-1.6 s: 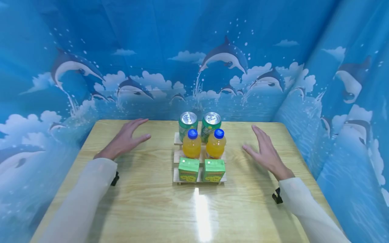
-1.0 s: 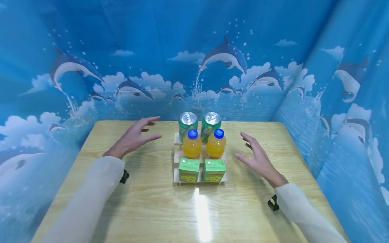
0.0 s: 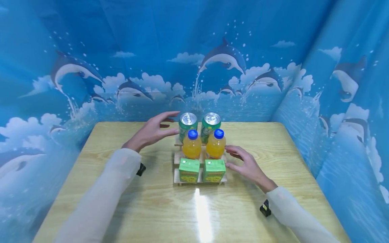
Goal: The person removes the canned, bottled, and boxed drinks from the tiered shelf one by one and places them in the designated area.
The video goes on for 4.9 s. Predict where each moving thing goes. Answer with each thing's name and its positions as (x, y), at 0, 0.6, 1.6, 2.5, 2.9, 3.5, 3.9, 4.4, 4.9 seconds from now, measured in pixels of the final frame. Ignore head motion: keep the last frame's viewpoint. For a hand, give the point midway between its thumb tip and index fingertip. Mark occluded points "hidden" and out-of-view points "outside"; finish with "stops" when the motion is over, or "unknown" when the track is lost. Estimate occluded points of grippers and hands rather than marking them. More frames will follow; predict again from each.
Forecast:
green soda can: (188, 126) (188, 126) (187, 124) (153, 124) (140, 127) (127, 135) (122, 141) (119, 144) (120, 144)
left hand: (179, 122) (187, 122) (185, 120) (149, 117) (135, 121) (120, 129) (115, 135) (113, 138) (112, 133)

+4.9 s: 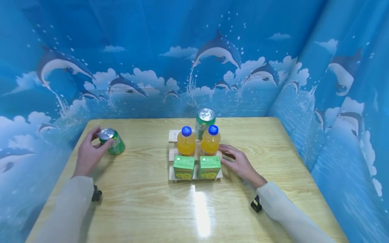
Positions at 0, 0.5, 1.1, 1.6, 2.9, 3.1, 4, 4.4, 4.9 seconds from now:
left hand: (105, 131) (109, 121) (131, 112) (153, 109) (199, 111) (201, 112) (209, 118) stops

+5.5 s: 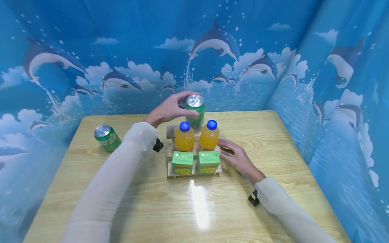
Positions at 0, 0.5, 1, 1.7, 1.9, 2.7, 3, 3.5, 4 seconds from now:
green soda can: (195, 111) (186, 107) (170, 106) (156, 109) (152, 111) (142, 119) (139, 122) (136, 127) (135, 129)
left hand: (199, 104) (189, 99) (173, 98) (158, 101) (154, 104) (144, 113) (141, 115) (137, 119) (137, 122)

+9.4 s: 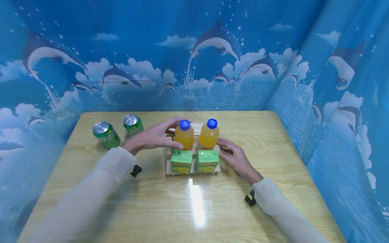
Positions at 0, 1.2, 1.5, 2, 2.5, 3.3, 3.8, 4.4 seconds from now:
orange juice bottle with blue cap: (184, 135) (184, 136) (183, 134) (180, 131) (174, 127) (156, 127) (142, 129) (124, 133)
left hand: (186, 133) (185, 133) (184, 132) (180, 126) (175, 123) (155, 121) (140, 122) (122, 124)

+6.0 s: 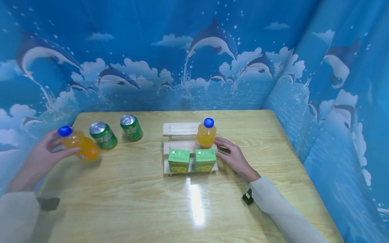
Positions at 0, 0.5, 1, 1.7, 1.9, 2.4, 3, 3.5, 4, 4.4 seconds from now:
orange juice bottle with blue cap: (80, 144) (71, 147) (67, 150) stops
left hand: (74, 134) (59, 138) (56, 141) (60, 143) (61, 143) (61, 137) (76, 122) (108, 121) (140, 123) (157, 124)

